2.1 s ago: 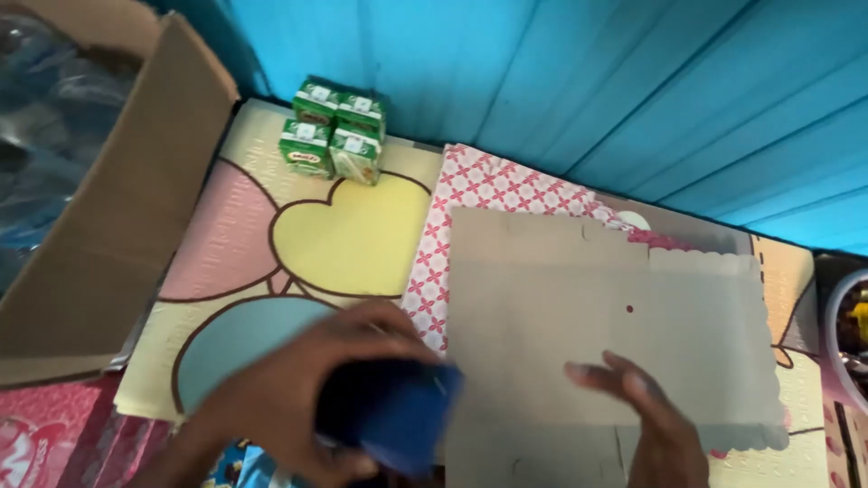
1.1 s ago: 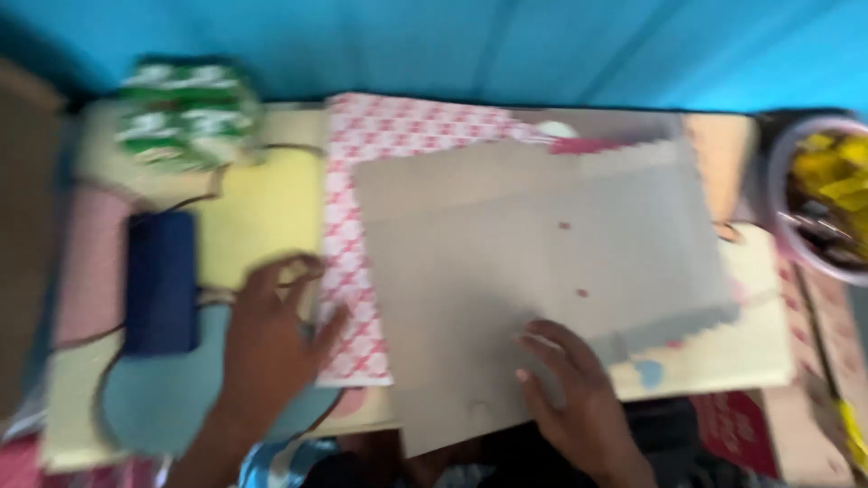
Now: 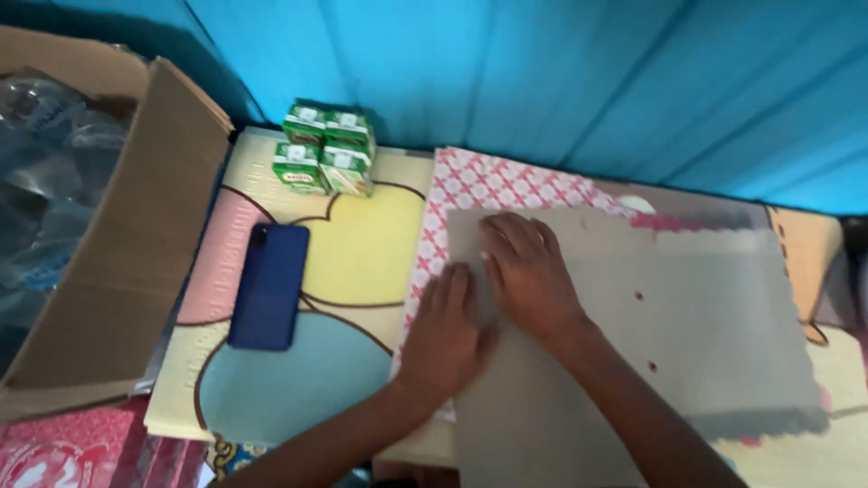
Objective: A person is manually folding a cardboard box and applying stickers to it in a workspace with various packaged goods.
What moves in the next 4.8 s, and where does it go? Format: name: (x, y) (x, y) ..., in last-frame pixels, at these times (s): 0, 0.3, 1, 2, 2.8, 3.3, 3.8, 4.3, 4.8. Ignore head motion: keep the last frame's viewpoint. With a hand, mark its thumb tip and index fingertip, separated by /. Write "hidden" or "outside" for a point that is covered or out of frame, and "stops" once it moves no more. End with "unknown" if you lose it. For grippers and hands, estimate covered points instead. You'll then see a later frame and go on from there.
flat cardboard box blank with patterned underside: (627, 346) (612, 328) (616, 329) (617, 326) stops
left hand: (495, 326)/(473, 280) (496, 325)/(469, 275) (499, 325)/(477, 275) (510, 322)/(490, 276) (517, 325)/(496, 274) (518, 326)/(496, 272) (516, 324)/(495, 270) (509, 323)/(482, 271) (509, 319)/(482, 271)
right hand: (488, 256)/(482, 228) (488, 236)/(461, 207) (483, 238)/(477, 236) (487, 254)/(480, 253) (496, 254)/(488, 255) (506, 248)/(497, 261) (504, 249)/(494, 266) (486, 254)/(485, 260) (482, 257)/(470, 264)

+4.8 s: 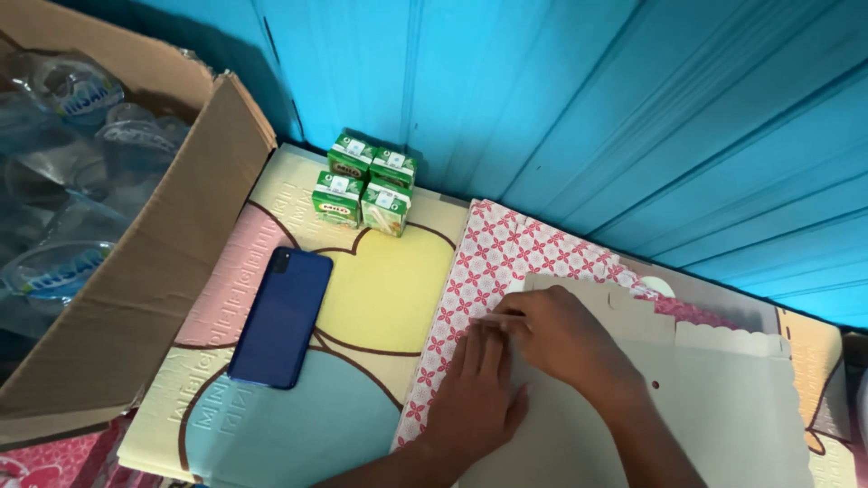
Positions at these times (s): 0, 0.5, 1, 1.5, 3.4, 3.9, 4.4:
flat cardboard box blank with patterned underside: (635, 404) (633, 406) (635, 408) (636, 405) hidden hidden (569, 340)
right hand: (511, 319)/(495, 322) (517, 313)/(509, 320) (532, 313)/(519, 317) (530, 313)/(521, 319) unknown

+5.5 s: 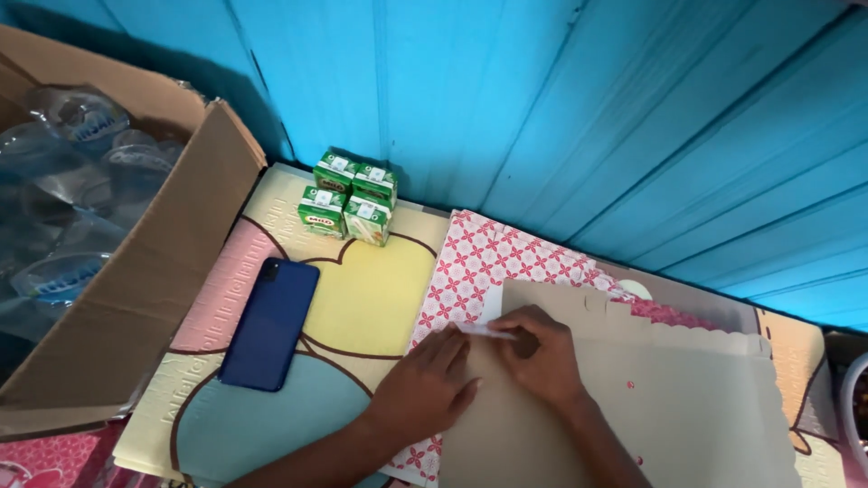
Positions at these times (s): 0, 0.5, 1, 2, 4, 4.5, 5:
flat cardboard box blank with patterned underside: (613, 404) (614, 401) (614, 400) (603, 407) hidden hidden (517, 355)
left hand: (477, 382)/(470, 341) (457, 331)/(465, 318) (455, 330)/(460, 325) (433, 334)/(435, 324) unknown
right hand: (495, 333)/(491, 326) (497, 340)/(489, 325) (498, 340)/(494, 331) (516, 403)/(542, 330) outside outside outside

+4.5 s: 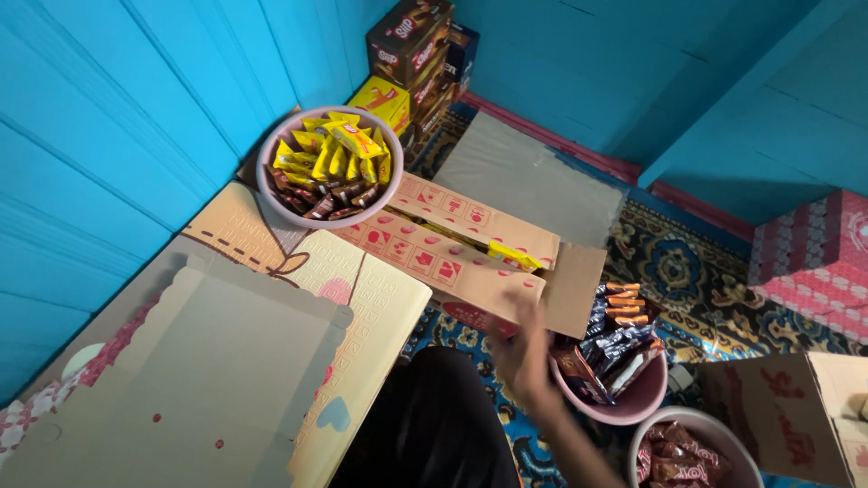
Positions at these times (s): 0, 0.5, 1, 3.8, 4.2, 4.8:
flat cardboard box blank with patterned underside: hidden (215, 427) (202, 450) (239, 369) outside outside
right hand: (489, 322)/(496, 296) outside outside unknown

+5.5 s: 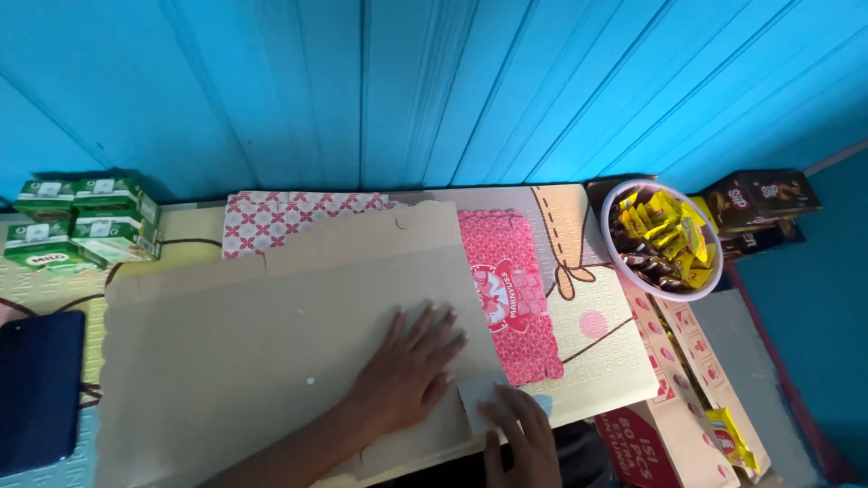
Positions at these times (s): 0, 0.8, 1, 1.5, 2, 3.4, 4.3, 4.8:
left hand: (448, 375)/(464, 338) (454, 357)/(449, 302) stops
right hand: (495, 429)/(484, 404) (489, 410)/(463, 379) (488, 412)/(462, 378) (496, 415)/(466, 379) (503, 394)/(481, 371) (509, 401)/(484, 370) (493, 398)/(465, 381) (497, 397)/(467, 378)

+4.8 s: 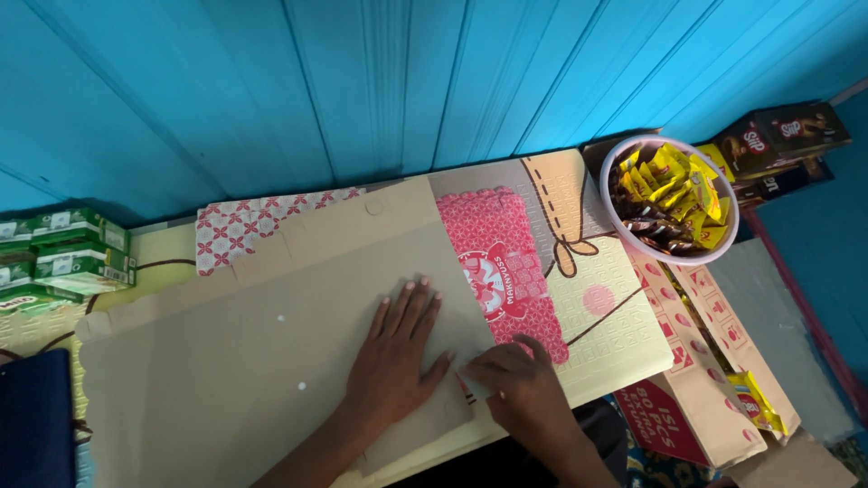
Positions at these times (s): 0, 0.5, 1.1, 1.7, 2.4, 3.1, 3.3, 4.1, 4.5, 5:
right hand: (500, 387)/(466, 372) (511, 379)/(485, 363) (516, 374)/(489, 358) (477, 352)/(496, 320) (483, 350)/(502, 346) (498, 355)/(493, 341) (479, 353)/(491, 316) (448, 368)/(485, 297) (450, 368)/(485, 296) (456, 360)/(491, 289)

